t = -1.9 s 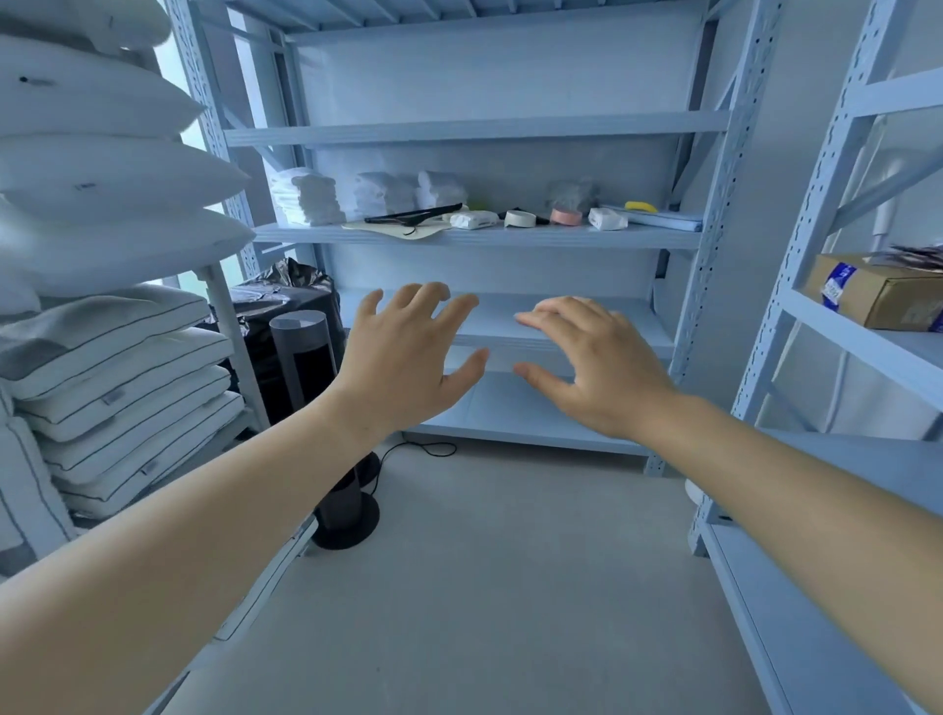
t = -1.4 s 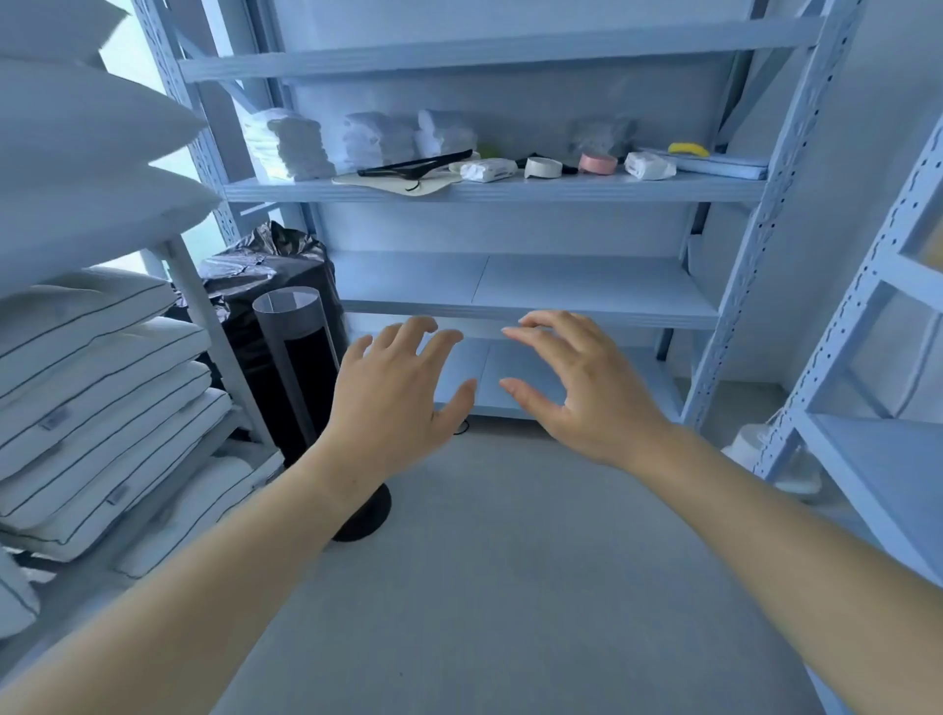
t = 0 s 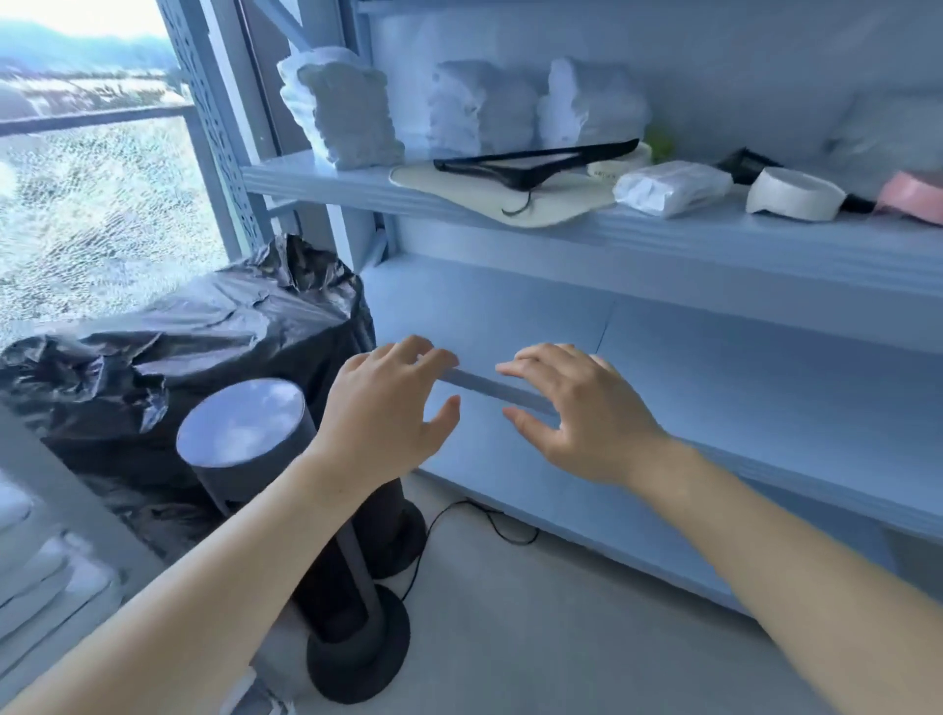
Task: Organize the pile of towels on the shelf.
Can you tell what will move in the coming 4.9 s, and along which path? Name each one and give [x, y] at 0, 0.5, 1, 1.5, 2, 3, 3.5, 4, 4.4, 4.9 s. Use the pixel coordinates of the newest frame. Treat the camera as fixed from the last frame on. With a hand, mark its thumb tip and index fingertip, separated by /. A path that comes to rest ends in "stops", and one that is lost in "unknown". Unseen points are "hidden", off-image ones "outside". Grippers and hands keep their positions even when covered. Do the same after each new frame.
left hand: [453, 398]/[449, 368] [444, 250]/[438, 243] [461, 175]/[455, 165] [426, 140]/[420, 133] [374, 140]/[372, 134] [358, 172]/[360, 160] [361, 175]/[367, 165] [357, 175]/[363, 168] [340, 160]/[347, 160] [356, 163]/[364, 160]
right hand: [509, 405]/[503, 373] [473, 242]/[472, 234] [471, 164]/[464, 152] [432, 127]/[424, 117] [384, 123]/[379, 111] [384, 159]/[380, 151] stops

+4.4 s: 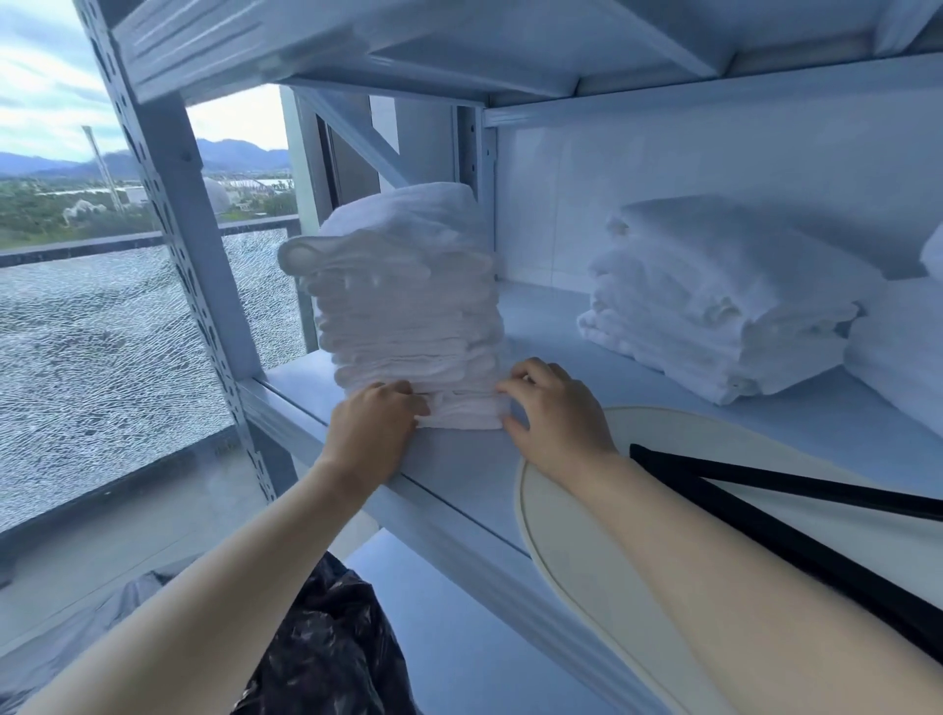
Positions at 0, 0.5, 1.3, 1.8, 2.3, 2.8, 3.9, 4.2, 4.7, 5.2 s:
tall stack of white towels: [405, 307] [401, 309] [377, 305] [376, 297] [372, 295] [378, 293] [381, 293] [381, 291] [381, 302] [376, 304]
left hand: [409, 410]/[424, 403] [442, 419]/[460, 407] [422, 412]/[429, 397] [435, 431]/[440, 401] [377, 427]/[389, 379] [380, 413]/[399, 359] [394, 405]/[403, 362] [391, 397]/[401, 367] [376, 324]/[374, 278] [351, 337]/[350, 300]
right hand: [504, 415]/[498, 393] [494, 416]/[492, 390] [491, 417]/[484, 389] [478, 382]/[472, 348] [437, 398]/[419, 329] [438, 385]/[412, 337] [433, 379]/[419, 344] [431, 382]/[416, 344] [425, 325]/[415, 275] [397, 297]/[368, 227]

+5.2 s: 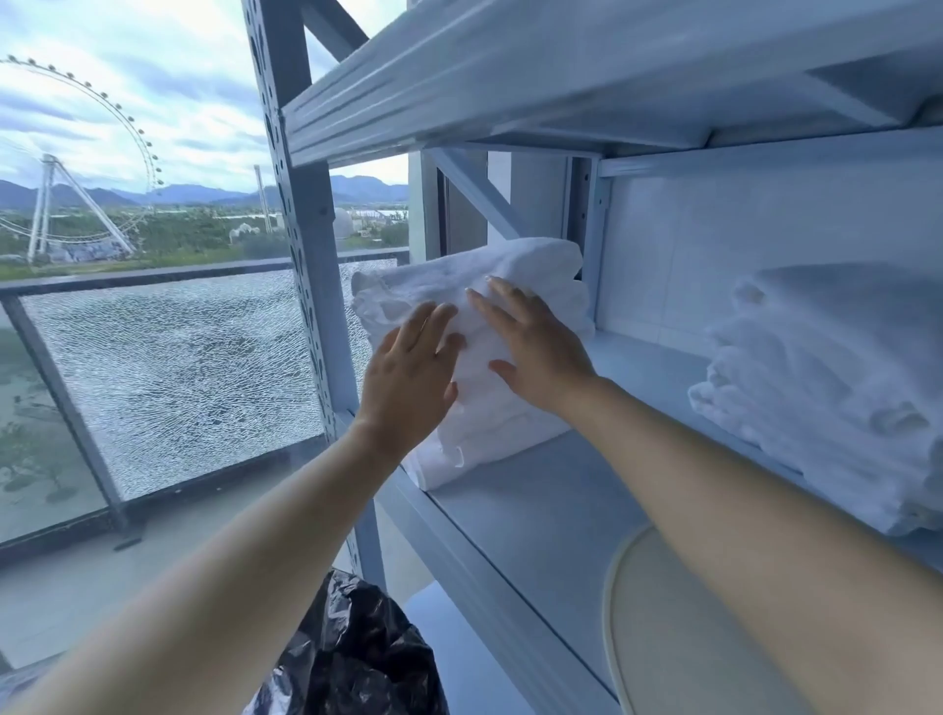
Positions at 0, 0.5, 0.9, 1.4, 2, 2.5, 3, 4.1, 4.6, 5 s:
tall stack of white towels: [471, 354] [472, 353] [476, 347] [476, 342] [507, 354] stops
stack of thick white towels: [837, 386] [837, 386] [837, 386] [837, 386] [837, 386] [837, 386] [895, 374] [855, 388] [847, 384] [833, 390]
left hand: [444, 390]/[447, 354] [467, 406]/[472, 368] [480, 461]/[483, 403] [482, 463]/[487, 399] [553, 440]/[556, 384] [712, 434]/[719, 367] outside [828, 423]/[782, 328] [780, 423]/[772, 340] [755, 367]/[753, 335]
right hand: [493, 355]/[474, 284] [498, 377]/[488, 308] [510, 431]/[509, 367] [515, 426]/[507, 364] [611, 411]/[605, 357] [788, 421]/[771, 371] outside [937, 422]/[928, 353] [797, 411]/[819, 340] [843, 390]/[841, 328]

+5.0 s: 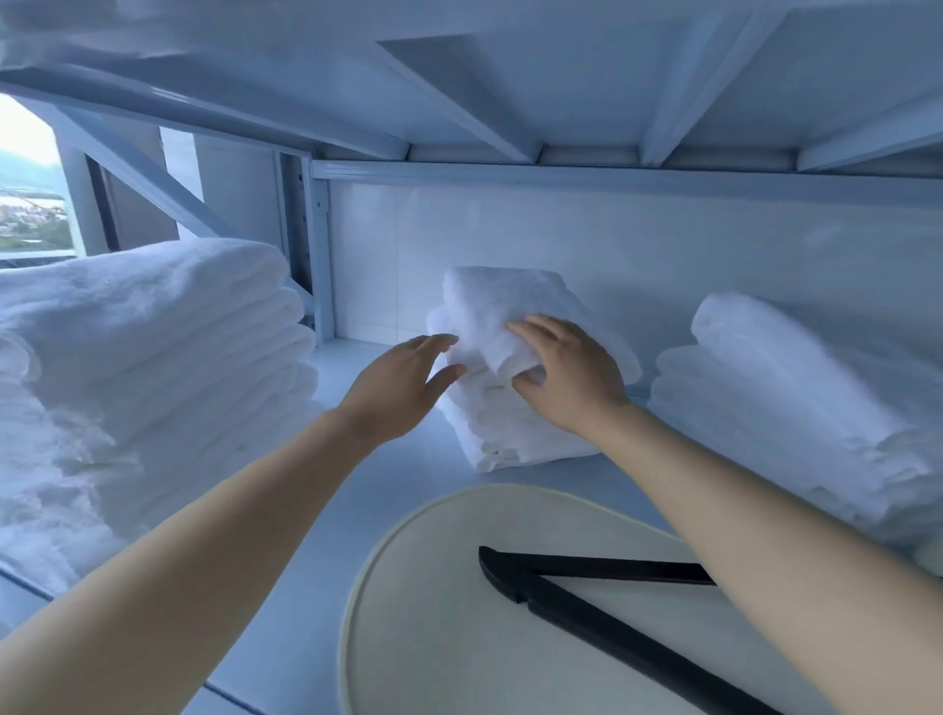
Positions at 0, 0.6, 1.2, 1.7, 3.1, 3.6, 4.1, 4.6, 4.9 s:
stack of thick white towels: [516, 369] [520, 372] [519, 371] [525, 372] [505, 358] [485, 357] [484, 354] [470, 353] [470, 353]
left hand: [457, 359]/[454, 331] [475, 331]/[501, 302] [443, 393]/[482, 323] [483, 359]/[497, 304] [461, 451]/[489, 336] [416, 444]/[446, 339] [452, 426]/[460, 324] [650, 409]/[642, 329] [800, 437]/[812, 353]
right hand: [518, 369]/[511, 319] [541, 360]/[544, 315] [531, 384]/[527, 319] [564, 367]/[556, 300] [518, 420]/[503, 337] [510, 409]/[497, 340] [528, 401]/[504, 349] [713, 373]/[695, 323] [844, 404]/[848, 350]

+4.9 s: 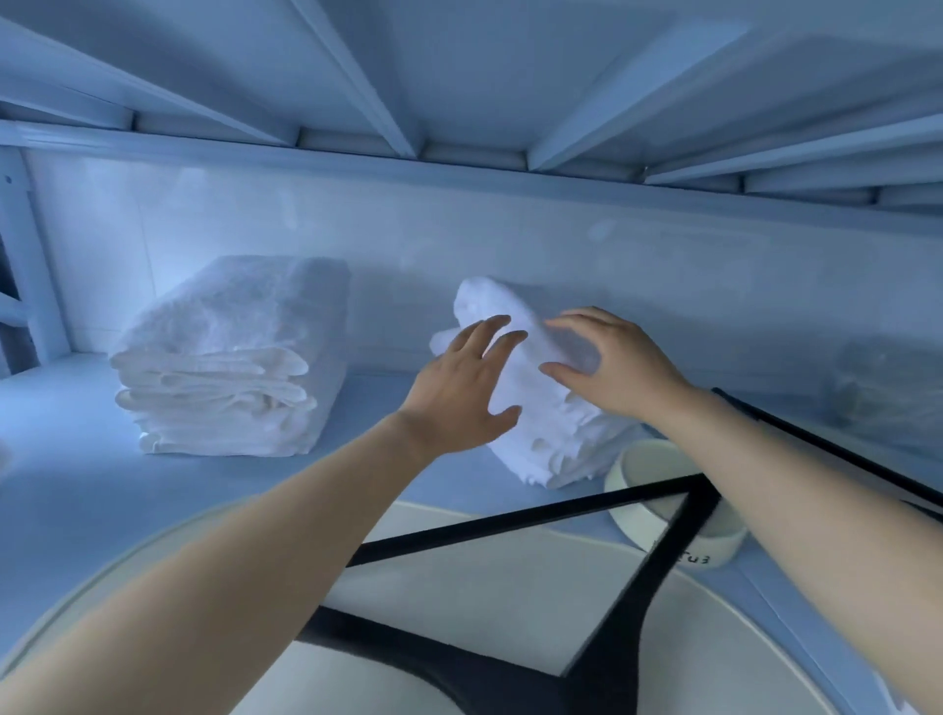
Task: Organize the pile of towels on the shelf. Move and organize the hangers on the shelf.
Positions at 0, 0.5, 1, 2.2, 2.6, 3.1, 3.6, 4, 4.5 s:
stack of small white towels: [538, 383] [554, 386] [543, 381] [548, 380] [553, 383] [530, 373] [515, 371] stops
left hand: [517, 400]/[520, 327] [488, 361]/[488, 317] [462, 344]/[506, 304] [578, 385]/[567, 354] [597, 446]/[596, 371] [477, 425]/[505, 367] [475, 445]/[497, 358] [489, 418]/[507, 341] [547, 455]/[535, 415]
right hand: [544, 367]/[549, 322] [539, 365]/[569, 367] [528, 369]/[548, 339] [638, 395]/[602, 359] [620, 423]/[605, 358] [581, 410]/[556, 347] [555, 401]/[527, 346] [574, 409]/[549, 353] [599, 477]/[570, 436]

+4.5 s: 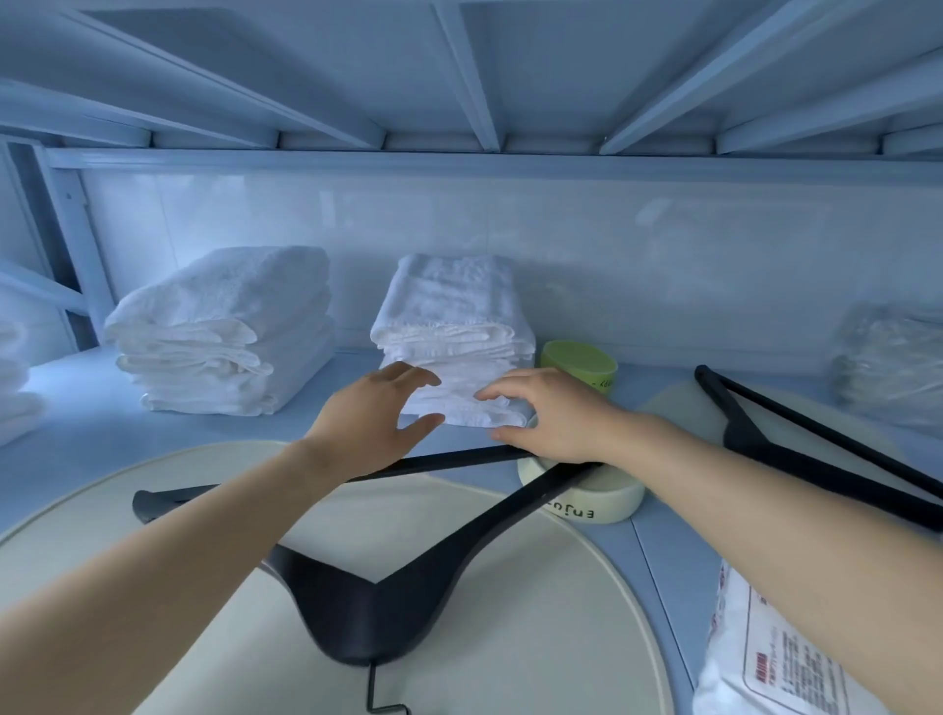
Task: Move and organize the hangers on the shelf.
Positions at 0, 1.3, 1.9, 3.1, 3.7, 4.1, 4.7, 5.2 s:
black clothes hanger: [368, 582] [341, 599] [322, 532] stops
large cream oval mat: [354, 590] [354, 590] [354, 590] [306, 593] [320, 548] stops
left hand: [443, 410]/[441, 376] [309, 501]/[341, 482] [372, 468]/[394, 454] [330, 433]/[321, 433] [404, 445]/[413, 427] [513, 456]/[525, 430] [673, 448]/[680, 424] [715, 461]/[720, 443]
right hand: [489, 431]/[471, 394] [441, 524]/[422, 501] [448, 494]/[451, 471] [411, 439]/[412, 451] [483, 432]/[479, 412] [579, 446]/[574, 409] [750, 446]/[731, 412] [800, 478]/[777, 444]

